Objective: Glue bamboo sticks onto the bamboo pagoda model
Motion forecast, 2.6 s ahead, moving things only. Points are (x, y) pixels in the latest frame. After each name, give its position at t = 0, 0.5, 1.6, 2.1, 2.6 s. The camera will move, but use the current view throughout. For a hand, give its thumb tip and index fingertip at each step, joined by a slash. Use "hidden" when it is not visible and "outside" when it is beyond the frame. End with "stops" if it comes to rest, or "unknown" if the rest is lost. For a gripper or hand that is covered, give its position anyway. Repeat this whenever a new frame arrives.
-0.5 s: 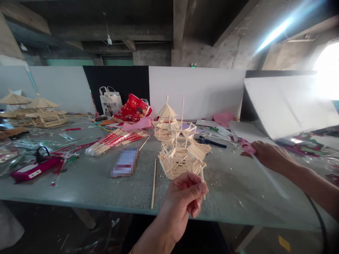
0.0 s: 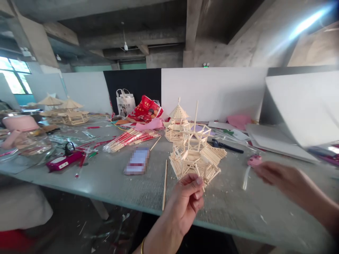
short bamboo stick: (200, 177) (196, 173) (197, 165) stops
left hand: (203, 180)/(199, 181) (199, 174)/(193, 178) (174, 168)/(173, 172) (173, 171)/(173, 174) (173, 173)/(172, 176)

